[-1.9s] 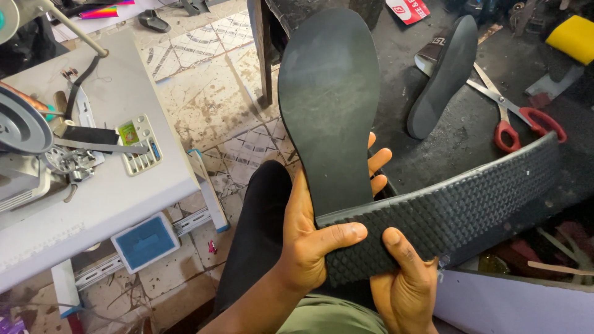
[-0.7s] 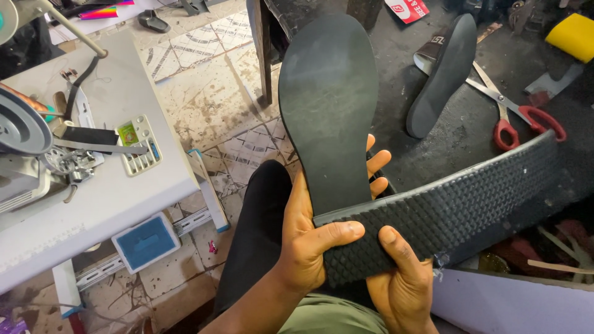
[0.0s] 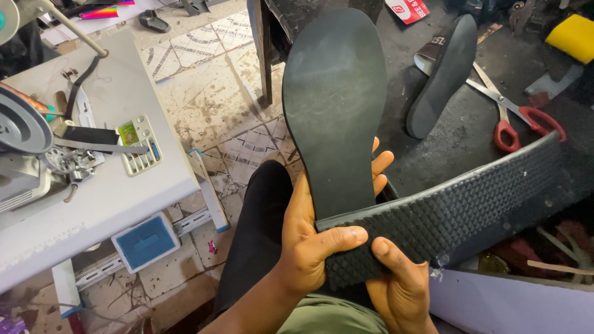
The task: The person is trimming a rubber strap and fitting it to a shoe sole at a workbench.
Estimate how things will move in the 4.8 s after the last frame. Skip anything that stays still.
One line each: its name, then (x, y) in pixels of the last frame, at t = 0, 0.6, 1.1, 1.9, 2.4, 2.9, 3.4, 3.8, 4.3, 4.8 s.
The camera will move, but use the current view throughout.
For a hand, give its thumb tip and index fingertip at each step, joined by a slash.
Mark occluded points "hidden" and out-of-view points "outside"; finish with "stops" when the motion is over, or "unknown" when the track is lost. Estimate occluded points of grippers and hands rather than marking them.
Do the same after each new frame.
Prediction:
black shoe sole: (336, 125) (340, 127) (328, 127) (336, 125) (337, 129) (336, 131) (324, 121) (317, 123) (314, 124) (291, 125)
textured black rubber strap: (445, 213) (446, 217) (443, 215) (444, 216) (444, 217) (441, 215) (432, 193) (428, 190) (428, 188) (408, 175)
left hand: (357, 232)/(351, 140) (359, 235)/(348, 140) (357, 230)/(337, 140) (355, 238)/(350, 137) (354, 236)/(354, 142) (353, 234)/(354, 144) (336, 198)/(337, 173) (318, 192)/(328, 191) (318, 191)/(329, 185) (288, 173)/(300, 178)
right hand: (382, 244)/(384, 211) (382, 247)/(381, 210) (383, 243)/(378, 215) (383, 247)/(382, 212) (385, 247)/(383, 213) (383, 244)/(382, 211) (360, 216)/(374, 190) (354, 211)/(366, 191) (353, 208)/(357, 192) (363, 201)/(344, 201)

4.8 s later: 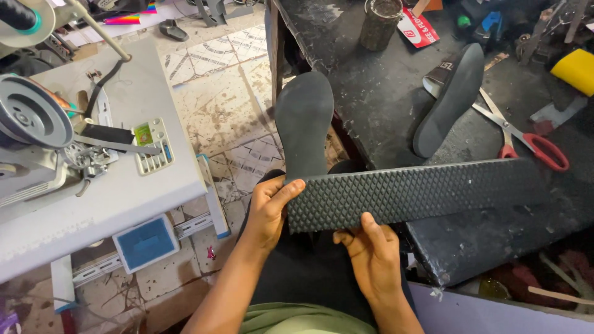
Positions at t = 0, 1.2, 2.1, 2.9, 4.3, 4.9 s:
black shoe sole: (304, 137) (321, 95) (316, 97) (297, 116) (291, 109) (308, 96)
textured black rubber strap: (416, 193) (418, 181) (415, 178) (395, 184) (386, 201) (393, 213)
left hand: (298, 183)/(309, 189) (303, 157)/(312, 151) (295, 152)/(305, 156) (279, 164)/(286, 171) (275, 182)/(285, 165) (286, 200)/(298, 170)
right hand: (370, 216)/(351, 214) (344, 218)/(328, 220) (343, 216)/(329, 219) (349, 265)/(339, 263) (499, 152)/(506, 158) (514, 161)/(536, 162)

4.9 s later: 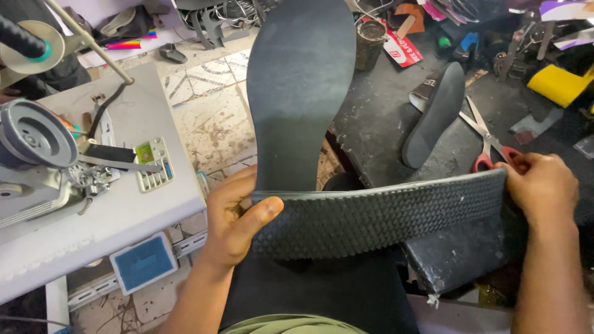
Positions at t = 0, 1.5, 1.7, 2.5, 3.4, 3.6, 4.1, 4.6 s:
black shoe sole: (295, 107) (323, 63) (369, 43) (290, 75) (314, 102) (323, 105) (337, 107) (327, 106)
textured black rubber strap: (382, 217) (412, 186) (441, 145) (393, 138) (405, 180) (410, 186) (416, 194) (414, 186)
red-handled scissors: (489, 141) hidden outside (374, 271) (360, 264) (365, 269) (373, 273) (372, 268)
left hand: (276, 205)/(287, 176) (301, 149)/(318, 138) (347, 109)/(365, 111) (296, 138)/(305, 127) (317, 176)/(325, 152) (324, 184)/(332, 168) (331, 191)/(331, 164) (327, 183)/(331, 160)

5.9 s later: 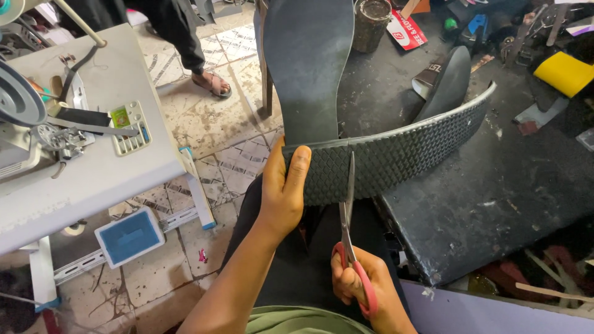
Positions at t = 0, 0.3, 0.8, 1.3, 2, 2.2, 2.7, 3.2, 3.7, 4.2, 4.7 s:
black shoe sole: (308, 72) (309, 74) (317, 75) (330, 73) (338, 74) (342, 74) (346, 74) (349, 75) (341, 74) (338, 77) (332, 78)
textured black rubber strap: (399, 157) (400, 158) (407, 162) (423, 167) (424, 170) (428, 171) (431, 173) (434, 174) (427, 171) (424, 168) (421, 167)
red-handled scissors: (347, 237) (345, 238) (349, 242) (348, 242) (355, 246) (358, 245) (355, 246) (356, 244) (352, 242) stops
left hand: (303, 151)/(313, 137) (304, 152)/(314, 142) (310, 154)/(315, 130) (316, 150)/(328, 140) (324, 148)/(331, 134) (327, 150)/(334, 134) (327, 150)/(335, 130) (331, 151)/(340, 135) (326, 150)/(332, 130) (325, 153)/(330, 131) (319, 151)/(325, 131)
right hand: (346, 271)/(338, 276) (348, 275)/(328, 271) (350, 281)/(335, 276) (350, 280)/(338, 280) (361, 292)/(322, 263) (357, 288)/(326, 263) (361, 294)/(325, 268) (355, 289)/(341, 286) (343, 279)/(339, 284) (348, 274)/(343, 284) (336, 272)/(342, 281)

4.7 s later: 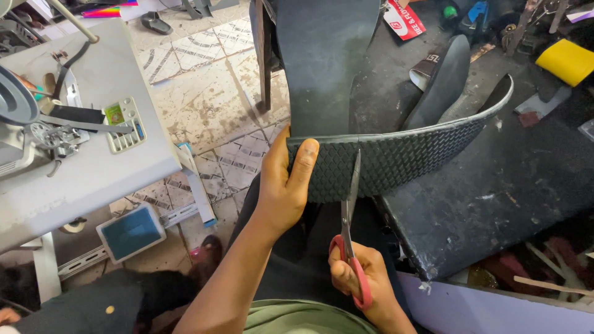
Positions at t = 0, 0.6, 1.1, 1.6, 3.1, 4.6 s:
black shoe sole: (323, 70) (325, 71) (336, 71) (335, 71) (364, 75) (348, 75)
textured black rubber strap: (414, 156) (415, 162) (419, 165) (420, 167) (426, 176) (425, 177)
left hand: (312, 143)/(318, 124) (314, 150)/(319, 130) (319, 151)/(326, 128) (318, 151)/(327, 133) (333, 162)/(334, 146) (327, 166)/(331, 149)
right hand: (334, 264)/(340, 273) (333, 270)/(335, 273) (341, 277)/(339, 270) (331, 268)/(337, 269) (348, 283)/(326, 262) (329, 276)/(342, 277)

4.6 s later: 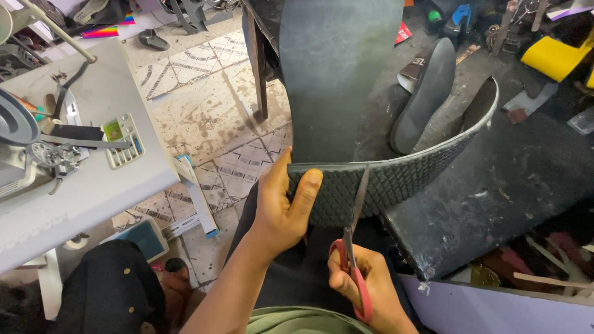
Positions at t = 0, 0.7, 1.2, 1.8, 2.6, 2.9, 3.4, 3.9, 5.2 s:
black shoe sole: (332, 83) (341, 85) (343, 86) (336, 85) (337, 86) (346, 87) (345, 85) (336, 85) (354, 92)
textured black rubber strap: (411, 178) (418, 183) (418, 181) (416, 177) (416, 180) (421, 186) (422, 181) (417, 178) (425, 190)
left hand: (317, 172)/(320, 155) (323, 172)/(324, 154) (328, 173)/(327, 154) (324, 171)/(322, 155) (323, 172)/(322, 159) (325, 173)/(329, 162) (325, 168)/(334, 154) (322, 170)/(325, 158) (332, 182)/(334, 166)
right hand: (326, 280)/(339, 281) (338, 276)/(327, 267) (327, 272)/(330, 270) (322, 268)/(337, 274) (325, 268)/(337, 273) (333, 295)/(326, 269) (333, 279)/(339, 281) (334, 271)/(340, 277) (349, 300)/(329, 267)

